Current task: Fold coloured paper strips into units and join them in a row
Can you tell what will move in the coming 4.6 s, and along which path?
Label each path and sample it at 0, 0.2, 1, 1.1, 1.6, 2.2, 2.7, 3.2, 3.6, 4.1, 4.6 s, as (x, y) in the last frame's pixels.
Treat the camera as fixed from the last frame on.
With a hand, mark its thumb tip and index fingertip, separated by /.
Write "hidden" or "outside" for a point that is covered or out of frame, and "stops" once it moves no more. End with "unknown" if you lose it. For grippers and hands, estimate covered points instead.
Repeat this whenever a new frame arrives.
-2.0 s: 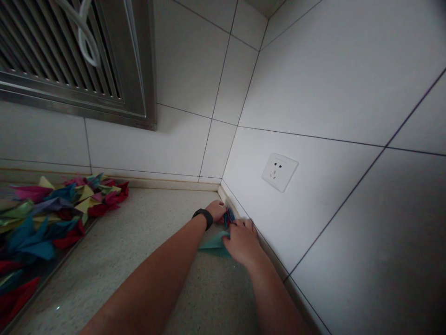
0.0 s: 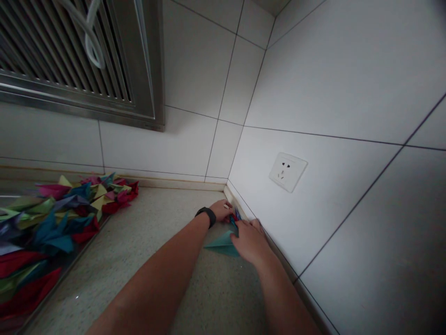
left hand: (233, 213)/(234, 207) (234, 213)/(237, 204) (235, 212)/(235, 211) (235, 212)/(235, 211) (235, 211)/(234, 206) (233, 224)/(236, 204) (233, 217)/(238, 213) (236, 215)/(236, 215) (237, 220)/(238, 218) stops

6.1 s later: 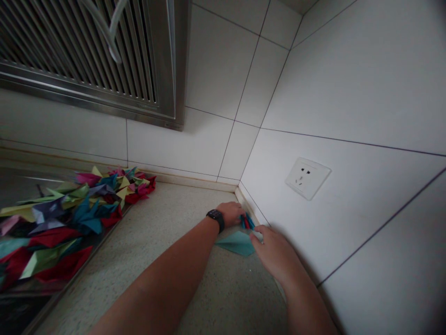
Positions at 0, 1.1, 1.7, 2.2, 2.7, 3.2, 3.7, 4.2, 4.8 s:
right hand: (252, 233)/(253, 231) (252, 235)/(253, 233) (249, 233)/(247, 234) (241, 227)/(248, 238) (238, 229)/(246, 238) (236, 231)/(247, 236) (238, 233)/(248, 235) (240, 230)/(247, 235) (243, 231)/(248, 235)

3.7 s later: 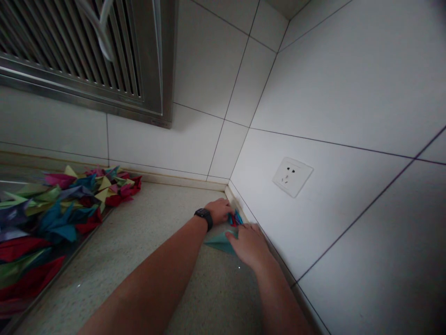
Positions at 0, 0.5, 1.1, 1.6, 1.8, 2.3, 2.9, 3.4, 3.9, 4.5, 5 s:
lavender folded paper unit: hidden hidden hidden hidden hidden hidden hidden (237, 222) (224, 225) (187, 262) (186, 261)
red folded paper unit: (234, 220) (235, 220) (235, 222) (234, 221) (234, 221) (235, 224) (236, 224) (236, 223) (224, 225) (188, 260) (189, 268)
blue folded paper unit: (231, 220) (230, 219) (231, 221) (229, 220) (230, 220) (232, 221) (233, 224) (235, 226) (222, 228) (181, 264) (179, 287)
right hand: (227, 231)/(237, 232) (229, 228)/(236, 233) (232, 228)/(237, 232) (231, 230)/(237, 231) (234, 227)/(237, 229) (249, 214)/(244, 216) (251, 213)/(247, 215) (248, 214)/(245, 217) (229, 230)/(227, 223) (197, 268)/(194, 262) (194, 261)/(194, 264)

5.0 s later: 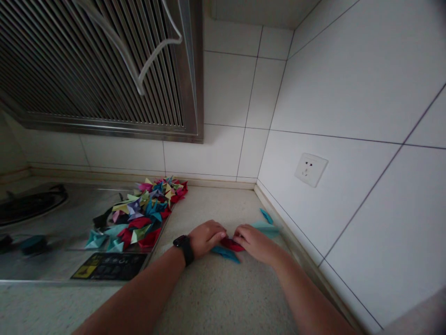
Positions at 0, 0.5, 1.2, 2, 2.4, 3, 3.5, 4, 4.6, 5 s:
lavender folded paper unit: (229, 237) (231, 234) (233, 231) (234, 228) (231, 227) (232, 230) (234, 231) (232, 230) (231, 226) (232, 232)
left hand: (227, 235)/(230, 239) (228, 236)/(231, 232) (230, 232)/(232, 233) (233, 228)/(231, 232) (230, 226)/(228, 231) (233, 234)/(231, 229) (232, 230)/(231, 232) (230, 229)/(230, 230) (230, 229)/(228, 217) (233, 233)/(232, 233)
right hand: (235, 239)/(236, 241) (237, 239)/(233, 235) (235, 231)/(232, 234) (236, 228)/(235, 232) (234, 235)/(232, 228) (236, 229)/(235, 234) (236, 229)/(237, 235) (237, 229)/(237, 233) (238, 228)/(238, 220) (234, 233)/(234, 232)

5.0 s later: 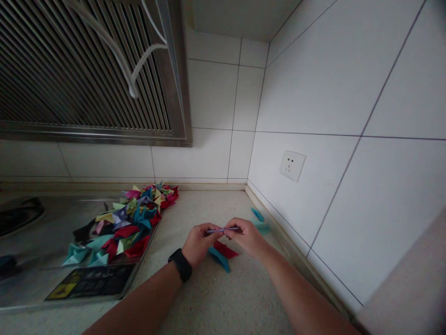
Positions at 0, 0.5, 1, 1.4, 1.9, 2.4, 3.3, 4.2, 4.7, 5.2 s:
light teal folded paper: (262, 228) (262, 228) (262, 228) (253, 238) (251, 243) (245, 239) stops
lavender folded paper unit: (223, 231) (226, 230) (210, 217) (211, 220) (212, 222) (212, 222) (214, 234) stops
blue folded paper unit: (258, 214) (258, 214) (258, 214) (258, 214) (258, 214) (258, 214) (255, 212) (224, 225) (223, 229) (225, 230)
left hand: (224, 232)/(223, 232) (228, 231)/(226, 234) (212, 220)/(210, 218) (213, 220)/(212, 220) (214, 222)/(214, 221) (214, 223)/(214, 222) (210, 225)/(210, 228) (220, 226)/(220, 227) (220, 230)/(222, 232) (223, 232)/(224, 235)
right hand: (225, 232)/(225, 232) (229, 231)/(231, 234) (246, 225)/(245, 221) (262, 236)/(257, 237) (264, 239)/(258, 238) (252, 223)/(249, 218) (259, 218)/(260, 217) (227, 226)/(225, 225) (225, 231)/(221, 229) (227, 232)/(226, 235)

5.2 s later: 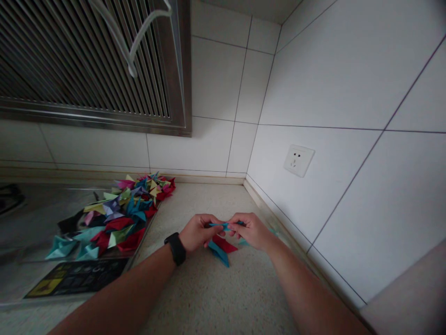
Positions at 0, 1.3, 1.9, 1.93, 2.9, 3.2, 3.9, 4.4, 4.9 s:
left hand: (224, 227)/(224, 230) (223, 232)/(218, 231) (214, 220)/(217, 218) (214, 220)/(217, 219) (223, 226)/(222, 226) (224, 227)/(223, 227) (223, 229)/(222, 232) (222, 225)/(222, 229) (222, 225)/(223, 226)

